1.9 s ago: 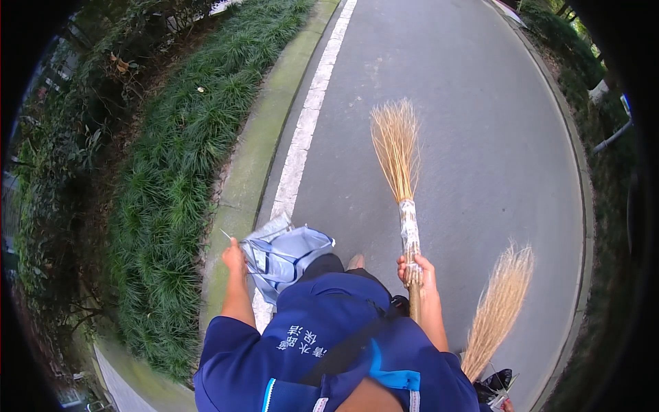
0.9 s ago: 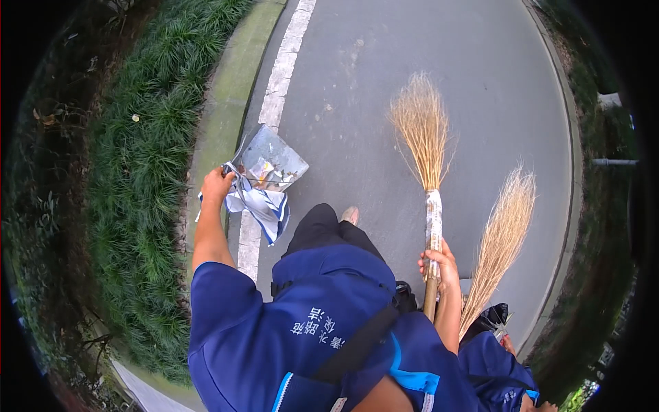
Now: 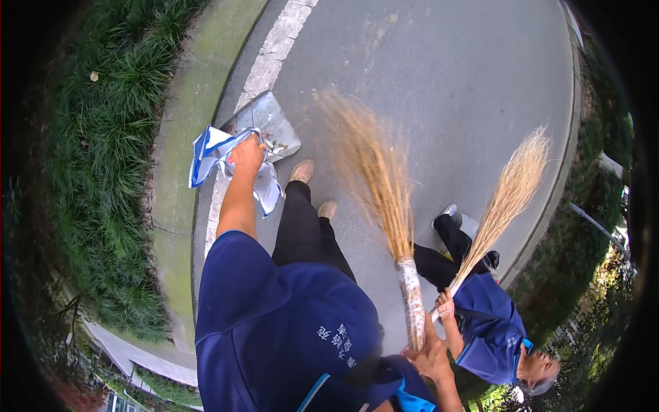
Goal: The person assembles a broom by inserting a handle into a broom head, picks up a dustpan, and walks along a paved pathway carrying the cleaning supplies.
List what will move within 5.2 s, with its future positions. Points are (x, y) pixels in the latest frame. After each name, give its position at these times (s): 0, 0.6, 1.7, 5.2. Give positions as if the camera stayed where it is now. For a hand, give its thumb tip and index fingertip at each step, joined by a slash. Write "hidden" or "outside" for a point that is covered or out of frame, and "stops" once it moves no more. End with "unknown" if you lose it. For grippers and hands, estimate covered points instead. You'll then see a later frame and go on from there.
straw broom with taped wooden handle: (408, 270) (422, 247) (387, 249) (411, 382)
left hand: (265, 145)/(255, 142) (268, 146)/(258, 143) (335, 221)/(336, 198) (387, 290)/(399, 290)
right hand: (411, 353)/(430, 316) (419, 325)/(442, 287) (402, 312)/(414, 277) unknown

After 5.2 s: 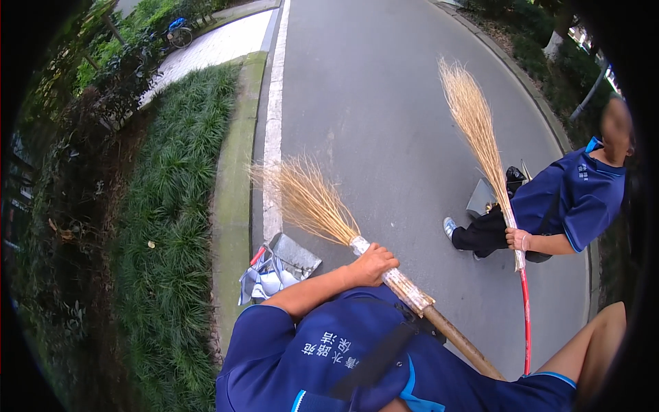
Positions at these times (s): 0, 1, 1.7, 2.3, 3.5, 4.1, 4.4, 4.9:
straw broom with taped wooden handle: (362, 248) (377, 197) (355, 202) (340, 121) (309, 31) (306, 12) (307, 6) (299, 2)
metal dustpan with blue-and-white bag: (281, 268) (281, 268) (275, 260) (272, 211) (266, 89) (269, 64) (272, 50) (270, 32)
left hand: (387, 275)/(395, 267) (343, 229)/(337, 205) (276, 263)/(270, 262) (246, 201)/(236, 209) (250, 76)/(244, 82) (257, 53)/(253, 59) (261, 41)/(257, 45) (260, 24)/(257, 27)

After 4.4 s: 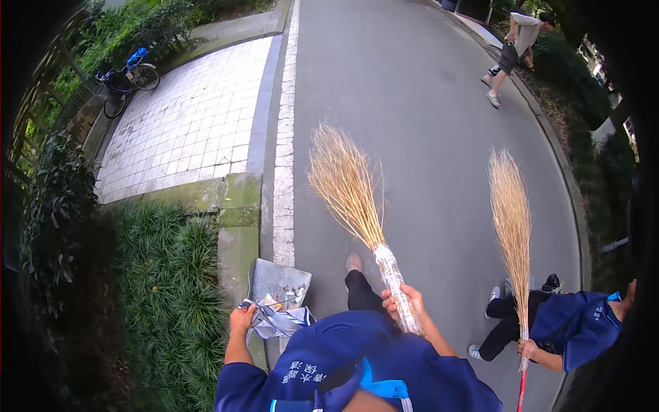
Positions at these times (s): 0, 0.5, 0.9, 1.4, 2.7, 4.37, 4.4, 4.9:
straw broom with taped wooden handle: (385, 257) (345, 149) (320, 97) (273, 63) (231, 28) (215, 26) (216, 26) (237, 14)
metal dustpan with blue-and-white bag: (279, 299) (264, 205) (256, 154) (231, 117) (198, 65) (197, 65) (197, 64) (207, 40)
left hand: (254, 307)/(247, 318) (236, 218)/(230, 232) (239, 169)/(233, 181) (213, 130)/(210, 139) (190, 75)/(187, 81) (191, 72)/(187, 76) (191, 71)/(188, 75) (200, 44)/(197, 47)
right hand: (404, 285)/(387, 292) (363, 165)/(359, 171) (332, 104)/(330, 113) (285, 64)/(284, 70) (236, 27)/(239, 29) (217, 22)/(218, 27) (218, 22)/(219, 26) (234, 13)/(238, 17)

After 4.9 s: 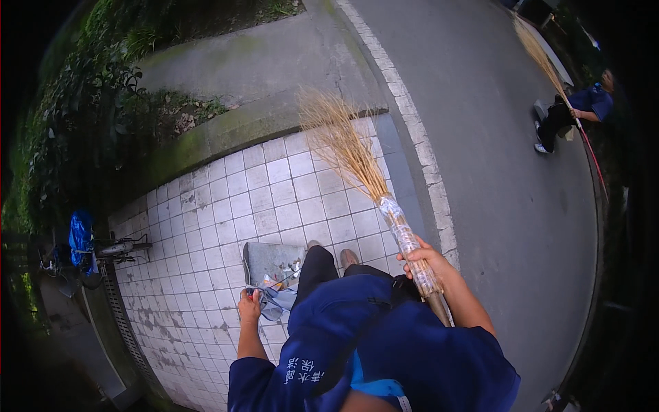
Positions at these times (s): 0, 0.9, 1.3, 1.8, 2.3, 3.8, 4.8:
straw broom with taped wooden handle: (391, 210) (386, 156) (375, 145) (357, 142) (339, 138) (345, 54) (340, 48)
metal dustpan with blue-and-white bag: (274, 278) (277, 137) (278, 131) (274, 133) (266, 136) (282, 126) (286, 127)
left hand: (258, 291)/(249, 292) (276, 144)/(271, 139) (282, 136)/(277, 133) (283, 140)/(277, 135) (283, 142)/(276, 138) (281, 140)/(273, 144) (279, 150)/(270, 152)
right hand: (412, 258)/(404, 236) (384, 179)/(401, 174) (372, 169)/(390, 163) (361, 160)/(380, 149) (353, 148)/(363, 138) (371, 77)/(353, 81) (358, 69)/(343, 72)

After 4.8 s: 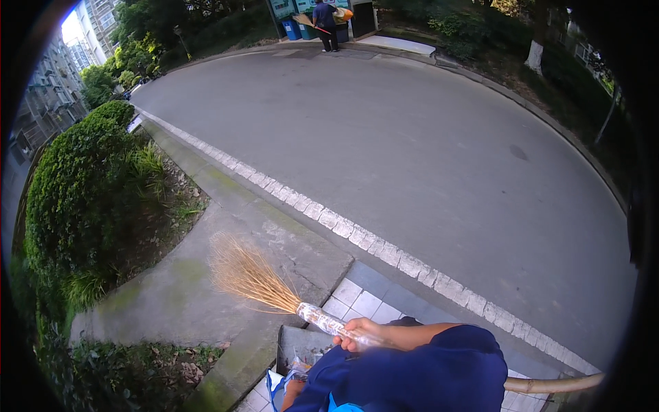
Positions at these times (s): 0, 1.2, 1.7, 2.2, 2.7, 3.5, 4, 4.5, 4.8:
straw broom with taped wooden handle: (312, 314) (311, 314) (310, 318) (305, 318) (292, 320) (247, 312) (181, 277) (130, 269) (117, 265)
metal dustpan with blue-and-white bag: (297, 357) (299, 356) (300, 359) (300, 362) (291, 367) (275, 374) (227, 371) (169, 347) (153, 334)
left hand: (309, 382)/(302, 384) (310, 379)/(303, 381) (311, 383)/(305, 385) (311, 385)/(305, 386) (306, 382)/(304, 385) (289, 389)/(288, 393) (226, 393)/(230, 398) (169, 369)/(172, 373) (153, 354)/(156, 358)
right hand: (347, 329)/(335, 339) (346, 329)/(336, 339) (346, 332)/(336, 341) (342, 330)/(335, 343) (334, 327)/(327, 342) (273, 314)/(275, 328) (193, 271)/(200, 282) (137, 264)/(143, 265) (121, 265)/(125, 263)

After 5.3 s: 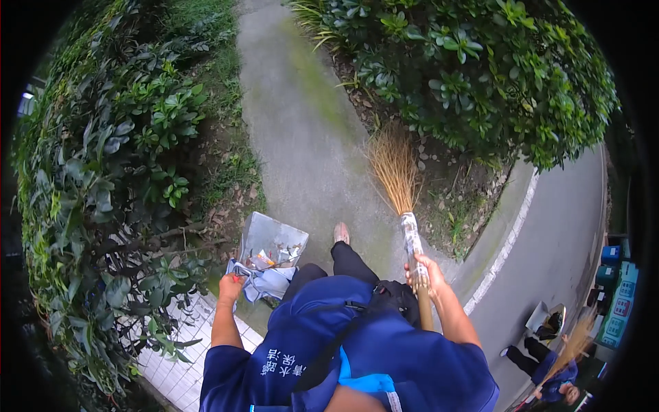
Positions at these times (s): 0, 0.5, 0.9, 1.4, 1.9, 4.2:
straw broom with taped wooden handle: (409, 226) (306, 91) (289, 26) outside outside outside
metal dustpan with blue-and-white bag: (269, 256) (247, 171) (235, 90) (234, 2) outside outside
left hand: (245, 278)/(240, 280) (228, 176)/(224, 180) (226, 79)/(222, 83) (209, 3)/(207, 6) outside outside
right hand: (417, 253)/(410, 260) (341, 110)/(326, 125) (314, 34)/(299, 43) outside outside outside

